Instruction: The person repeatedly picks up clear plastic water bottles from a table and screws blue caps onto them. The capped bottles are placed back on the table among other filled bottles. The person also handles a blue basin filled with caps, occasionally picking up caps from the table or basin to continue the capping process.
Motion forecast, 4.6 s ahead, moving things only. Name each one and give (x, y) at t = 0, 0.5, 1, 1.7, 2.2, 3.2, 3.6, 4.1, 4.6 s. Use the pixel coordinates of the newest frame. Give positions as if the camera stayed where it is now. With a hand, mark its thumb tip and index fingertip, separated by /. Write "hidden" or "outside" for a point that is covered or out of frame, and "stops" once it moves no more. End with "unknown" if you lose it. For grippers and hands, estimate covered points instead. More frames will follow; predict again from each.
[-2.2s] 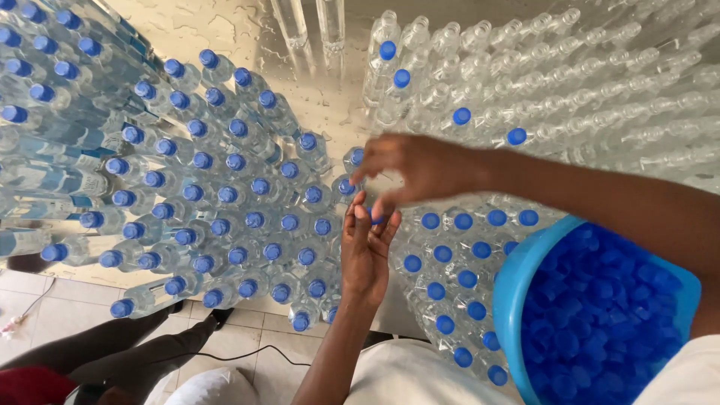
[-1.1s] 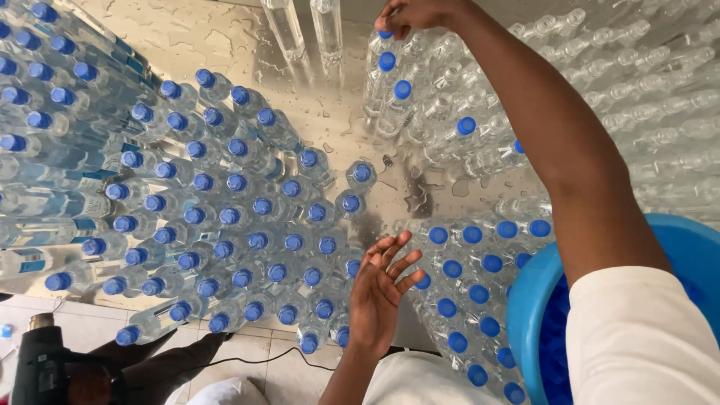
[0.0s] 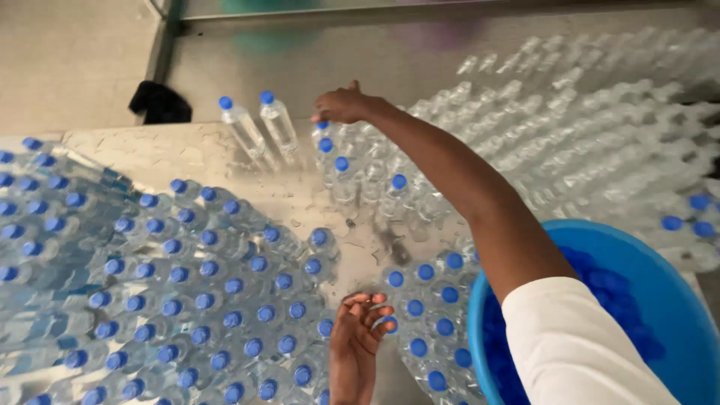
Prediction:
handful of blue caps: hidden hidden (545, 282) (596, 336) (533, 331) (365, 353) (348, 301) (355, 288) (352, 303)
blue bottle cap: hidden hidden hidden hidden (613, 254) (358, 136) stops
blue bottle cap: hidden hidden hidden hidden hidden hidden hidden (325, 173) (351, 112)
left hand: (356, 303)/(370, 295) (521, 300)/(531, 242) (576, 261)/(529, 247) (607, 270)/(609, 290) (534, 300)/(532, 298) (361, 328)/(367, 334) (321, 283)/(350, 278) (347, 270)/(354, 255) (348, 288)/(353, 270)
right hand: (310, 111)/(323, 114) (586, 310)/(578, 270) (537, 306)/(541, 267) (614, 331)/(597, 310) (612, 294)/(606, 248) (348, 131)/(352, 132) (341, 145)/(345, 131) (336, 189)/(322, 174) (343, 109)/(350, 107)

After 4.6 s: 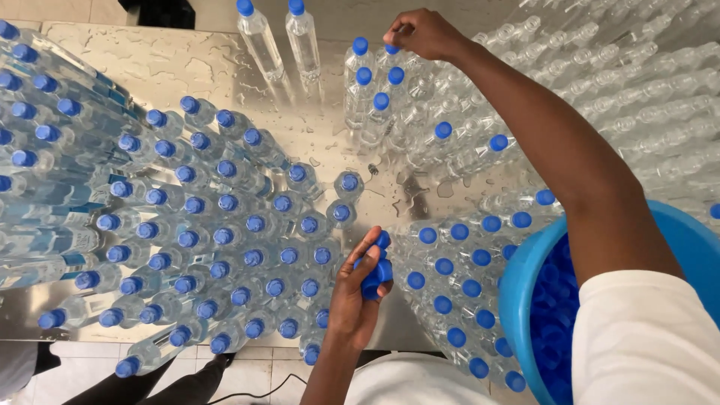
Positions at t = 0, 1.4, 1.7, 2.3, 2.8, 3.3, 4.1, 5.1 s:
handful of blue caps: (377, 268) (397, 267) (397, 263) (402, 246) (403, 252) (400, 262) (397, 253) (388, 267)
blue bottle cap: hidden hidden hidden hidden (435, 93) (421, 69) (427, 80) (429, 80)
left hand: (376, 252)/(378, 231) (399, 241)/(399, 226) (398, 240)/(400, 228) (396, 224)/(400, 217) (396, 223)/(398, 212) (392, 233)/(394, 234) (386, 233)/(389, 224) (362, 234)/(385, 236)
right hand: (382, 42)/(388, 41) (419, 62)/(415, 47) (410, 48)/(412, 48) (405, 83)/(400, 64) (427, 114)/(415, 100) (417, 80)/(416, 62) (418, 78)/(418, 74) (418, 121)/(413, 104)

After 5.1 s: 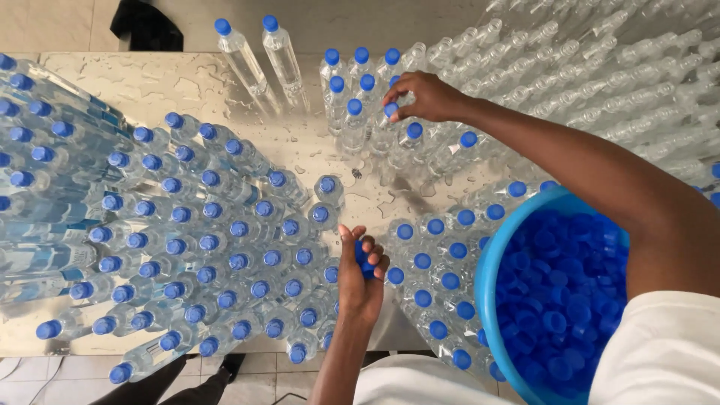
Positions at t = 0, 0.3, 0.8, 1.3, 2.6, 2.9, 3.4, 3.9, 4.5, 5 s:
handful of blue caps: (366, 258) (364, 260) (377, 254) (386, 258) (387, 254) (387, 258) hidden hidden hidden hidden
blue bottle cap: hidden hidden (377, 232) (410, 110) (424, 100) stops
blue bottle cap: hidden hidden hidden hidden (384, 207) (425, 68) (423, 77) (421, 71) (429, 73) (429, 73)
blue bottle cap: hidden hidden hidden hidden hidden hidden (392, 245) (395, 230) (386, 208) (421, 45)
left hand: (339, 227)/(362, 229) (348, 238)/(364, 230) (364, 231)/(383, 237) (374, 221)/(394, 218) (365, 217)/(392, 219) (375, 232)/(387, 229) (384, 240)/(385, 218) (386, 230)/(382, 217) (379, 212)/(363, 198) (399, 245)/(392, 225)
right hand: (391, 120)/(385, 104) (388, 113)/(386, 109) (385, 117)/(383, 107) (409, 128)/(400, 111) (382, 217)/(372, 198) (414, 81)/(415, 62) (415, 72)/(416, 74) (413, 72)/(415, 73) (390, 222)/(370, 202) (414, 59)/(414, 42)

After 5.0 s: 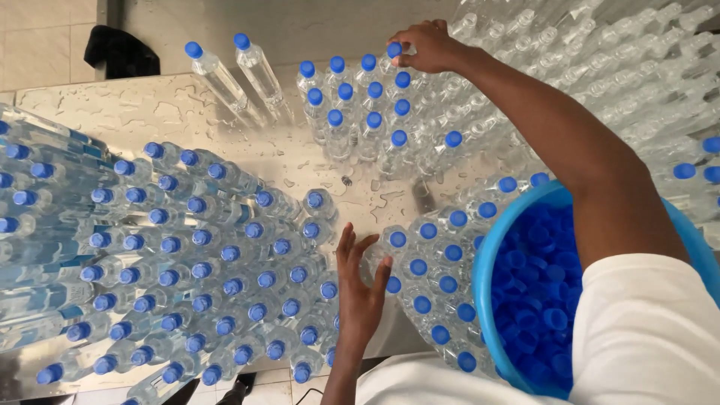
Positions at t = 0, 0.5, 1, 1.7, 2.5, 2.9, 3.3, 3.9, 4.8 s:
blue plastic basin of caps: (583, 290) (583, 290) (580, 304) outside hidden hidden hidden hidden outside
clear water bottle with blue cap: (390, 159) (390, 159) (390, 159) (390, 159) (390, 159) (390, 159) (390, 159) (416, 173) (469, 300)
left hand: (387, 258)/(379, 237) (385, 266)/(381, 247) (483, 315)/(452, 255) outside outside outside/(719, 368) (500, 379)/(502, 359) (438, 295)/(414, 258) (477, 334)/(469, 282)
right hand: (390, 63)/(388, 46) (389, 46)/(391, 47) (649, 220)/(685, 198) outside unknown

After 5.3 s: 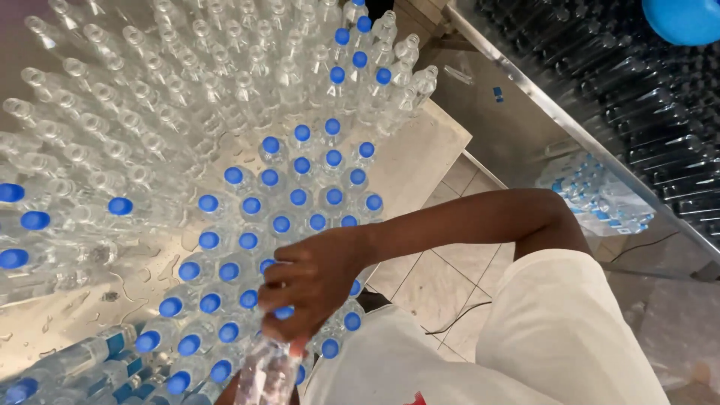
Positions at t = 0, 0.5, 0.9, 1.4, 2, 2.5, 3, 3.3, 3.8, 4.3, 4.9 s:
clear water bottle with blue cap: (269, 366) outside (240, 334) (113, 300) (168, 282) stops
clear water bottle with blue cap: hidden hidden hidden hidden hidden outside (181, 364) (197, 352) (241, 395) outside (143, 318)
right hand: (297, 363)/(269, 318) (270, 401)/outside (229, 269)/(249, 266) (96, 310)/(102, 282) unknown

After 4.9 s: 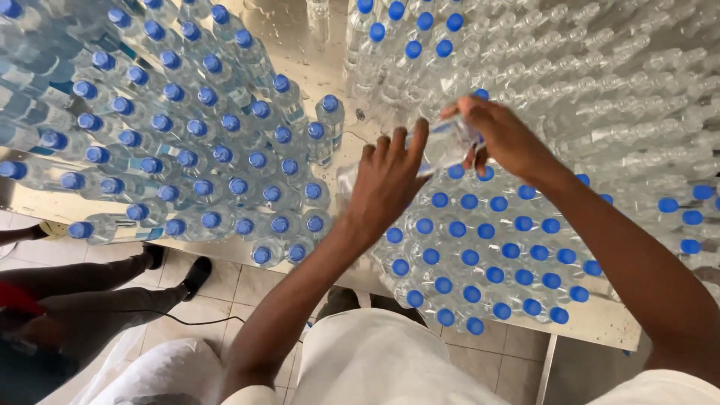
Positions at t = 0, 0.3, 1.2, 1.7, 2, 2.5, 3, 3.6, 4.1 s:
clear water bottle with blue cap: (416, 160) (369, 119) (408, 109) stops
clear water bottle with blue cap: hidden hidden hidden (429, 195) (436, 204) (447, 246) (441, 279) (434, 161) (362, 146)
left hand: (426, 178)/(418, 124) (393, 180)/(373, 136) (337, 235)/(338, 210) (431, 229)/(440, 194) (454, 222)/(451, 211) (438, 286)/(461, 240) (411, 305)/(448, 293) (408, 205)/(421, 148) (386, 155)/(349, 144)
right hand: (459, 105)/(443, 132) (372, 112)/(373, 110) unknown

